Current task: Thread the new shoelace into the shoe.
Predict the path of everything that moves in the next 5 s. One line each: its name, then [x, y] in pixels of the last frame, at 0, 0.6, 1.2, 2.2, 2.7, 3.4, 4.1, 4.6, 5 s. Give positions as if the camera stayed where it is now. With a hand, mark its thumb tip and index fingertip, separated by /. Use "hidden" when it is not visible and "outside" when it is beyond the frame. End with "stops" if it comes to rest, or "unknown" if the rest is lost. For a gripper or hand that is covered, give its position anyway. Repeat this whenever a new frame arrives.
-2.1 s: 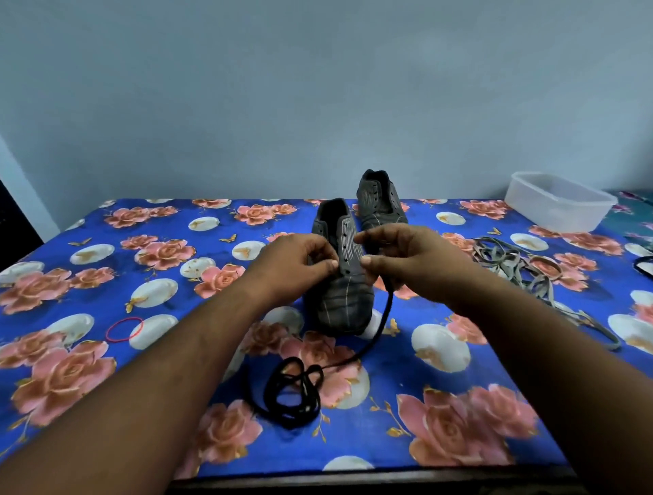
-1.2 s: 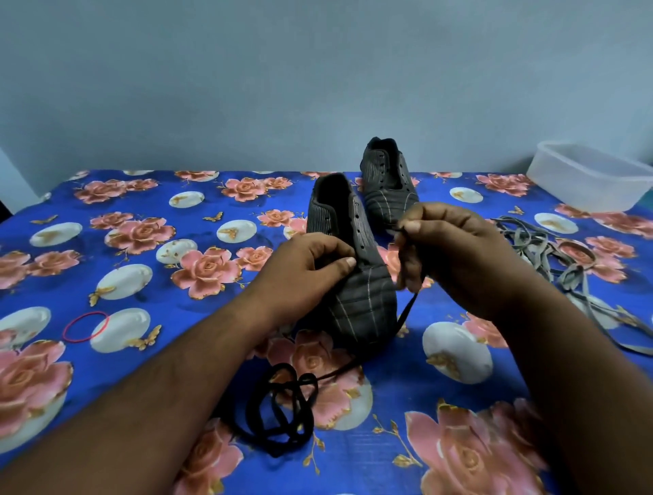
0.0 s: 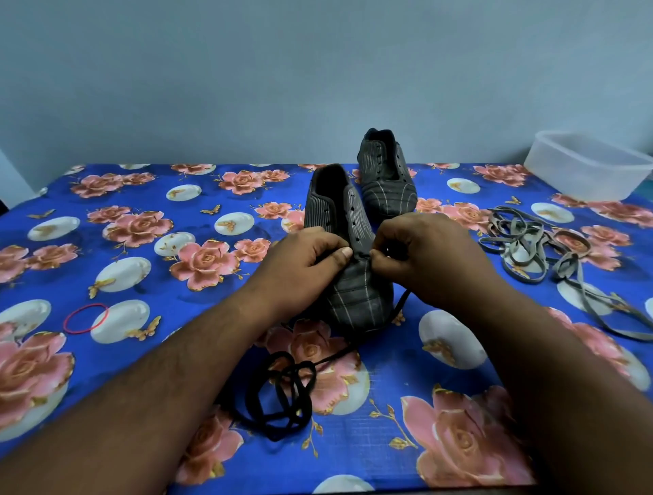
black shoelace: [290, 382] [288, 382] [289, 381] [291, 380] [290, 379] [291, 375] [290, 370] [300, 360] [299, 386]
left hand: [348, 247]/[353, 256] [350, 253]/[354, 259] [349, 257]/[361, 265] [301, 211]/[310, 227] [338, 238]/[337, 244] [335, 260]/[337, 219] [334, 257]/[338, 219] [332, 256]/[315, 245] [317, 375]/[290, 344]
right hand: [375, 256]/[378, 257] [362, 252]/[365, 256] [358, 255]/[365, 256] [379, 224]/[374, 232] [338, 258]/[347, 254] [434, 181]/[439, 190] [366, 247]/[370, 247] [420, 207]/[429, 193] [357, 241]/[358, 239]

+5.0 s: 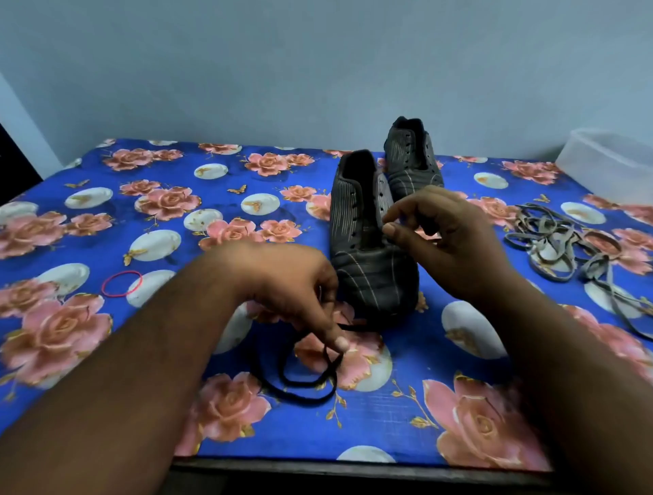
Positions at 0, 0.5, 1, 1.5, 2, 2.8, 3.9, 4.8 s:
black shoelace: [321, 362] [314, 252] [301, 239] [318, 264] [352, 259] [339, 257] [329, 284] [341, 279]
left hand: [343, 352]/[315, 322] [330, 212]/[322, 211] [311, 183]/[341, 184] [339, 182]/[353, 169] [344, 192]/[348, 186] [368, 220]/[373, 215] [352, 237]/[341, 241] [357, 259]/[349, 252]
right hand: [388, 226]/[389, 223] [361, 250]/[368, 259] [373, 234]/[366, 237] [412, 213]/[409, 215] [425, 193]/[425, 182] [383, 217]/[376, 205] [364, 242]/[354, 241] [363, 242]/[363, 243]

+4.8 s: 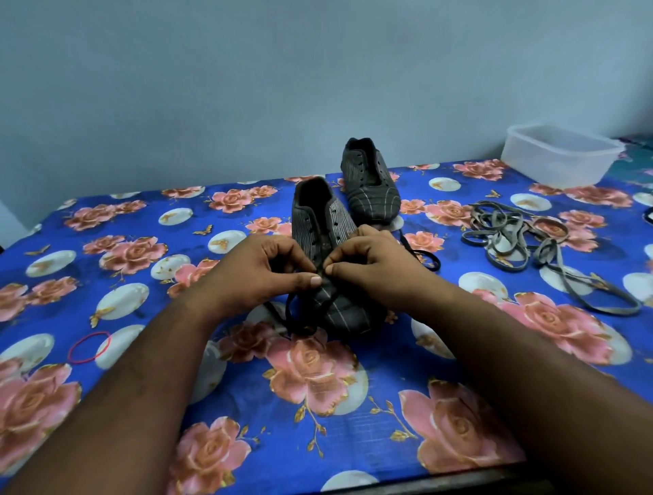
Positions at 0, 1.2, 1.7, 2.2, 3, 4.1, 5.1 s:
black shoelace: [311, 304] [347, 278] [346, 275] [378, 250] [405, 247] [352, 252] [345, 252]
left hand: [321, 283]/[313, 278] [324, 281]/[305, 282] [322, 279]/[302, 284] [323, 280]/[303, 283] [332, 271]/[304, 283] [326, 259]/[328, 266] [319, 268]/[311, 272]
right hand: [325, 265]/[325, 267] [383, 209]/[385, 212] [350, 256]/[354, 253] [392, 215]/[394, 217] [422, 189]/[423, 194] [358, 234]/[364, 237] [351, 245]/[347, 239]

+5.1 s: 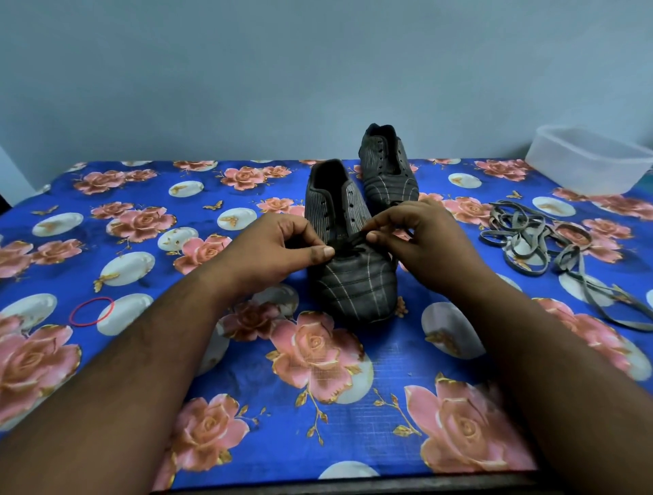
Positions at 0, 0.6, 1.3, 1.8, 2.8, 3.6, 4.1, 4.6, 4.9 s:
black shoelace: [359, 239] [365, 236] [355, 230] [354, 229] [356, 234] [359, 238] [355, 212] [359, 209] [386, 212]
left hand: [331, 253]/[323, 256] [330, 256]/[326, 257] [342, 254]/[337, 253] [340, 244]/[330, 248] [338, 251]/[337, 248] [341, 251]/[324, 250] [324, 214]/[334, 225] [327, 206]/[341, 213] [342, 151]/[354, 173]
right hand: [367, 232]/[362, 226] [376, 197]/[378, 200] [370, 203]/[376, 204] [375, 189]/[380, 195] [371, 206]/[376, 209] [383, 186]/[386, 189] [372, 202]/[390, 203] [370, 231]/[375, 234] [404, 142]/[404, 142]

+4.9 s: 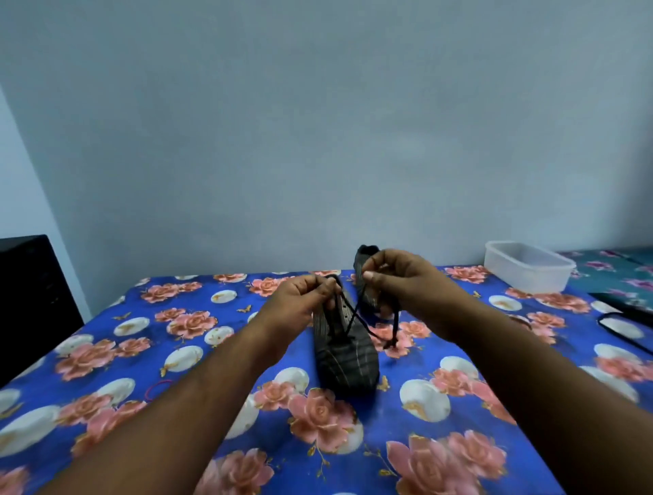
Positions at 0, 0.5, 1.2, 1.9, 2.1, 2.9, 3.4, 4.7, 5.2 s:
black shoelace: [359, 314] [349, 230] [346, 187] [298, 253] [359, 349] [306, 362] [301, 364] [344, 337] [344, 337]
left hand: [333, 281]/[339, 293] [328, 133]/[341, 147] outside outside/[294, 17] [305, 197]/[302, 217] [316, 328]/[313, 335] [329, 327]/[331, 322] [326, 341]/[323, 343] [318, 339]/[317, 338]
right hand: [365, 276]/[365, 276] [358, 107]/[345, 100] [344, 24]/[350, 42] [356, 70]/[358, 81] [368, 178]/[374, 187] [362, 328]/[366, 329] [336, 341]/[337, 339] [372, 301]/[370, 305] [375, 312]/[375, 315]

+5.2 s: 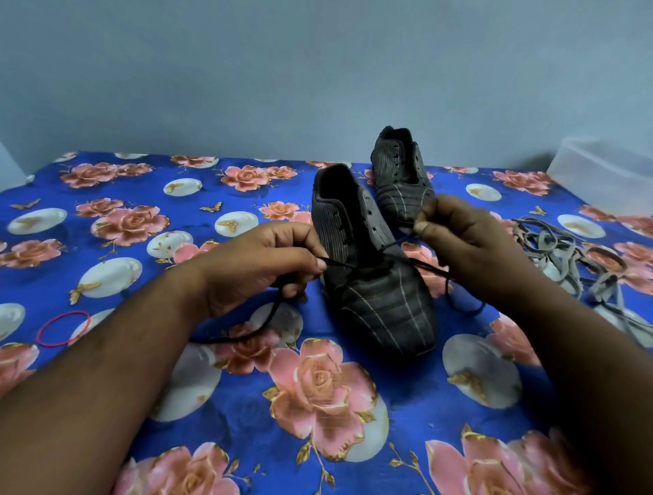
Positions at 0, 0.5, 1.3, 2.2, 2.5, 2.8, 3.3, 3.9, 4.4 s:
dark grey striped shoe: [367, 263] [353, 262] stops
black shoelace: [365, 265] [362, 258] [353, 270] [335, 271] [340, 271] [347, 272] [361, 269] [371, 264] [359, 264]
left hand: [322, 267]/[322, 267] [341, 234]/[323, 258] [330, 260]/[313, 283] [312, 259]/[317, 267] [329, 259]/[322, 273] [335, 263]/[321, 277] [342, 273]/[322, 281] [344, 275]/[311, 284] [316, 263]/[289, 285]
right hand: [420, 228]/[418, 233] [396, 244]/[399, 259] [390, 262]/[390, 262] [349, 269]/[350, 268] [353, 268]/[357, 271] [362, 267]/[365, 260] [382, 273]/[383, 267] [404, 220]/[399, 230] [408, 251]/[413, 264]

